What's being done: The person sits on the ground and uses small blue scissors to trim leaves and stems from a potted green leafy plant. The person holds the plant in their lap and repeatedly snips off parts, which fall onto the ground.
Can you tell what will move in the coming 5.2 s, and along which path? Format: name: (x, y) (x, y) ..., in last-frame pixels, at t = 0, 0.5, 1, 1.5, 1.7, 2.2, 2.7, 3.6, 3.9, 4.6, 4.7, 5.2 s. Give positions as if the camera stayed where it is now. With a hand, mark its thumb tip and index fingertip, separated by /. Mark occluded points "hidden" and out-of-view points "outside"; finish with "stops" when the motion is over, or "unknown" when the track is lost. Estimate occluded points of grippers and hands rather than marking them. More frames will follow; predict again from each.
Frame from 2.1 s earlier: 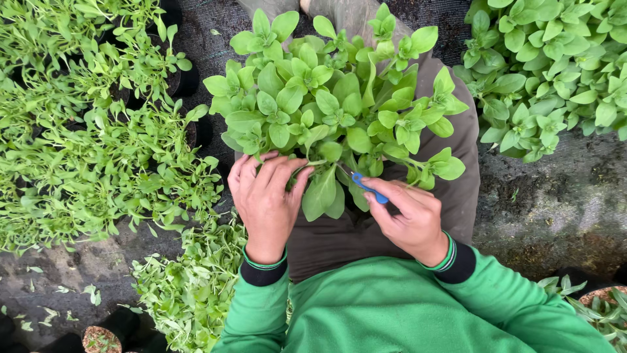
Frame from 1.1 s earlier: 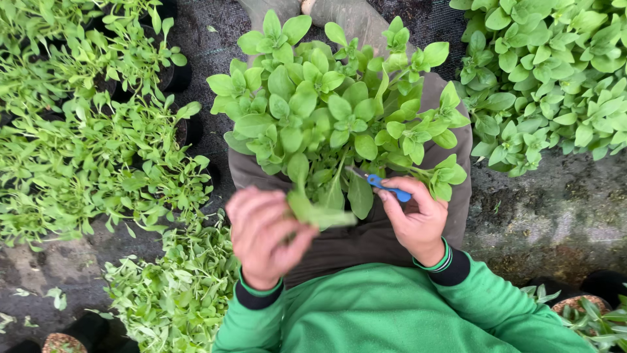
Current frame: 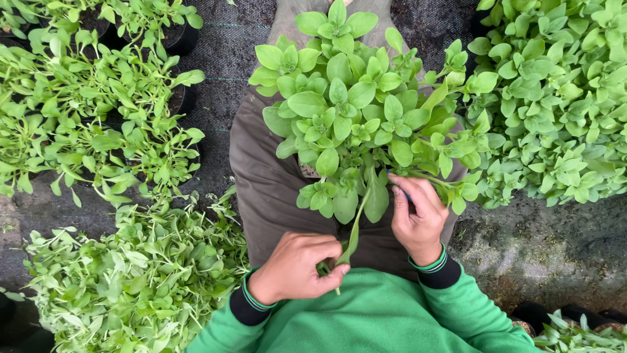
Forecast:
small blue-handled cutter: (397, 189) (394, 182) (400, 197) (402, 200) (398, 201) (392, 204) (392, 201) (361, 202) (364, 200) (407, 200) (406, 198) (405, 191)
potted leafy green plant: (366, 113) (366, 113) (366, 113) (366, 113) (366, 113) (371, 118) (376, 117) (377, 112) stops
large green leaf with stem: (348, 247) (380, 235) (344, 251) hidden hidden hidden hidden hidden hidden hidden hidden hidden
small leafy sprig: (316, 197) (316, 197) (316, 197) (316, 197) (316, 197) (293, 184) (305, 188) hidden hidden hidden hidden hidden
left hand: (345, 269)/(325, 266) (388, 228)/(385, 216) (354, 231)/(343, 224) (392, 277)/(388, 251) (362, 196)/(365, 175) (344, 201)/(338, 196) (346, 216)/(338, 213) (319, 222)/(321, 214) (318, 224)/(319, 219) (350, 169)/(351, 157) (356, 167)/(356, 149) (364, 172)/(365, 153)
right hand: (397, 185)/(395, 176) (398, 183)/(395, 173) (402, 201)/(399, 192) (404, 207)/(406, 198) (401, 207)/(402, 199) (394, 208)/(393, 200) (395, 203)/(394, 196) (362, 206)/(361, 195) (366, 204)/(362, 195) (413, 205)/(413, 198) (411, 204)/(413, 195) (410, 195)/(414, 186)

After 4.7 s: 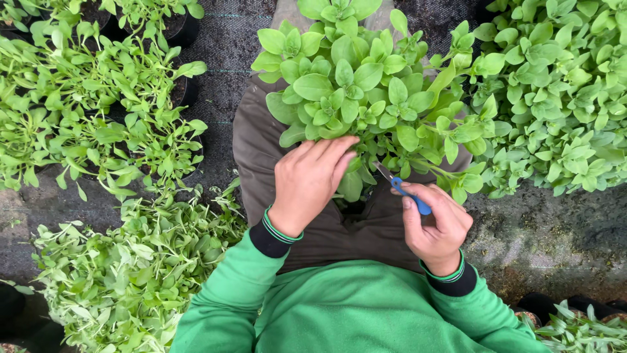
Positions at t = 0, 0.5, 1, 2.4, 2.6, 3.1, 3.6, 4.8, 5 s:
small blue-handled cutter: (403, 187) (403, 179) (385, 174) (377, 171) (385, 173) (403, 176) (397, 174) (383, 160) (387, 162)
left hand: (352, 155)/(353, 137) (361, 161)/(362, 142) (348, 146)/(351, 134) (351, 179)/(359, 165) (349, 187)/(357, 173) (368, 208)/(360, 197) (342, 138)/(357, 121) (357, 133)/(353, 122) (356, 134)/(352, 122)
right hand: (408, 193)/(410, 184) (407, 184)/(411, 175) (388, 179)/(389, 170) (386, 181)/(385, 173) (392, 181)/(392, 173) (407, 182)/(414, 172) (399, 182)/(406, 170) (383, 167)/(391, 154) (390, 168)/(394, 154)

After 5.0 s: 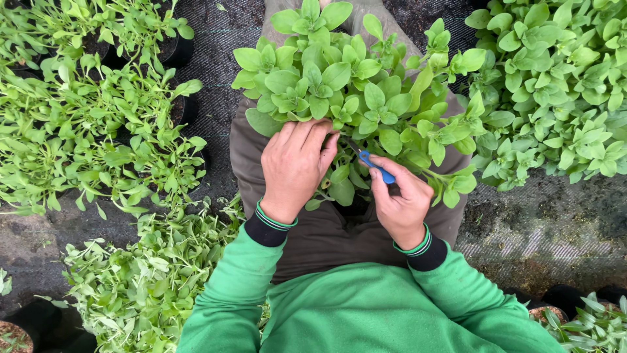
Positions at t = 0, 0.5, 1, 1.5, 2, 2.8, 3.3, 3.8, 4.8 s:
small blue-handled cutter: (370, 162) (390, 164) (383, 176) (363, 156) (361, 143) (380, 155) (354, 171) (362, 161) (361, 164)
potted leafy green plant: (357, 98) (357, 97) (357, 97) (355, 91) (341, 89) (346, 88) (357, 88) stops
left hand: (336, 137)/(330, 126) (325, 199)/(319, 194) (350, 219)/(335, 201) (340, 197)/(328, 190) (351, 198)/(342, 195) (333, 180)/(330, 174) (325, 144)/(338, 124) (336, 143)/(343, 122) (333, 143)/(342, 122)
right hand: (374, 167)/(377, 153) (391, 171)/(395, 160) (385, 182)/(390, 174) (366, 161)/(358, 152) (362, 145)/(351, 140) (386, 154)/(381, 146) (358, 177)/(353, 170) (366, 167)/(360, 160) (362, 164)/(356, 158)

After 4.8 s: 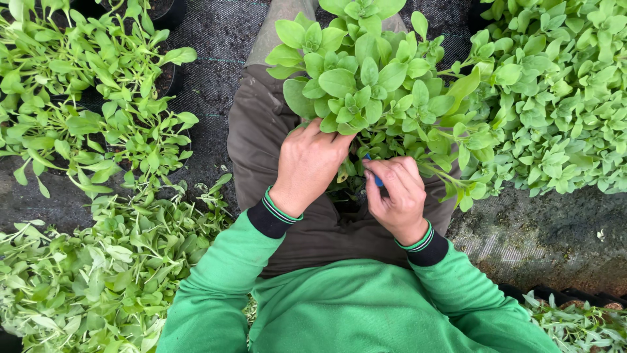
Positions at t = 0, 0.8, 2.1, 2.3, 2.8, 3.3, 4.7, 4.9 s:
small blue-handled cutter: (370, 168) (375, 157) (375, 157) (374, 157) (373, 158) (370, 156) (367, 161) (361, 153)
left hand: (342, 144)/(357, 124) (338, 141)/(347, 129) (340, 140)/(345, 132) (340, 140)/(345, 130) (317, 146)/(310, 140) (307, 114)/(298, 108) (324, 132)/(323, 124) (321, 135)/(320, 125)
right hand: (370, 168)/(369, 162) (377, 162)/(377, 155) (376, 161)/(374, 154) (375, 161)/(374, 154) (373, 162)/(372, 155) (368, 159)/(368, 151) (367, 166)/(368, 157) (362, 157)/(361, 150)

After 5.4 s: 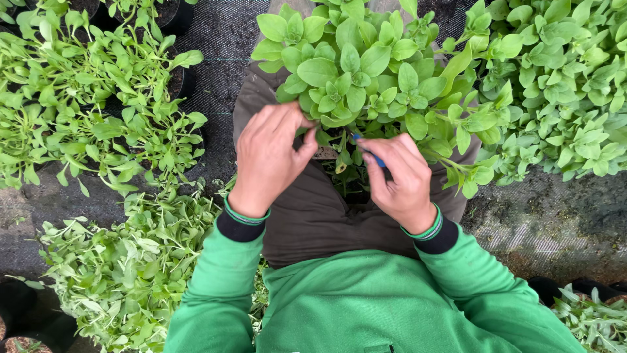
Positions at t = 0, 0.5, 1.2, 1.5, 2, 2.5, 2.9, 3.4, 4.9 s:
small blue-handled cutter: (364, 146) (350, 149) (364, 161) (363, 166) (352, 156) (380, 178) (409, 190) (416, 184) (403, 172)
oval green leaf: hidden (299, 122) (314, 215) (332, 201) hidden hidden hidden hidden hidden
left hand: (311, 132)/(304, 126) (296, 126)/(294, 113) (313, 208)/(306, 194) (337, 159)/(333, 144) (335, 146)/(328, 134) (348, 183)/(338, 177) (362, 198)/(357, 191) (383, 168)/(383, 158) (368, 172)/(375, 162)
right hand: (367, 152)/(364, 143) (360, 162)/(350, 148) (376, 174)/(368, 164) (374, 181)/(365, 170) (363, 170)/(354, 157) (388, 185)/(383, 176) (414, 192)/(411, 184) (414, 190)/(421, 179) (403, 180)/(408, 166)

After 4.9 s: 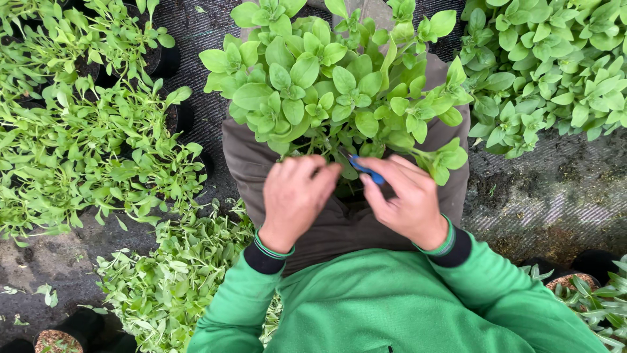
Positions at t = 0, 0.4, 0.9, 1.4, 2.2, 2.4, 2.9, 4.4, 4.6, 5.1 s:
small blue-handled cutter: (362, 168) (411, 199) (511, 168) (428, 202) (378, 168) (374, 162) (465, 207) (417, 160) (430, 169) outside
long-stemmed leafy shoot: (442, 160) (442, 160) (442, 160) (442, 160) (442, 160) (442, 160) (442, 160) (381, 206) (378, 212) hidden
left hand: (332, 173)/(335, 162) (344, 195)/(350, 187) (370, 220)/(367, 203) (373, 146)/(360, 139) (347, 152)/(338, 148) (348, 153)/(340, 149) (391, 217)/(367, 202) (390, 250)/(398, 238) (395, 259)/(397, 236) (377, 168)/(381, 148)
right hand: (365, 176)/(363, 161) (417, 204)/(420, 198) (517, 183)/(523, 177) (431, 207)/(437, 202) (388, 179)/(385, 170) (386, 175)/(381, 164) (474, 212)/(477, 201) (427, 161)/(423, 155) (439, 167)/(438, 158) outside

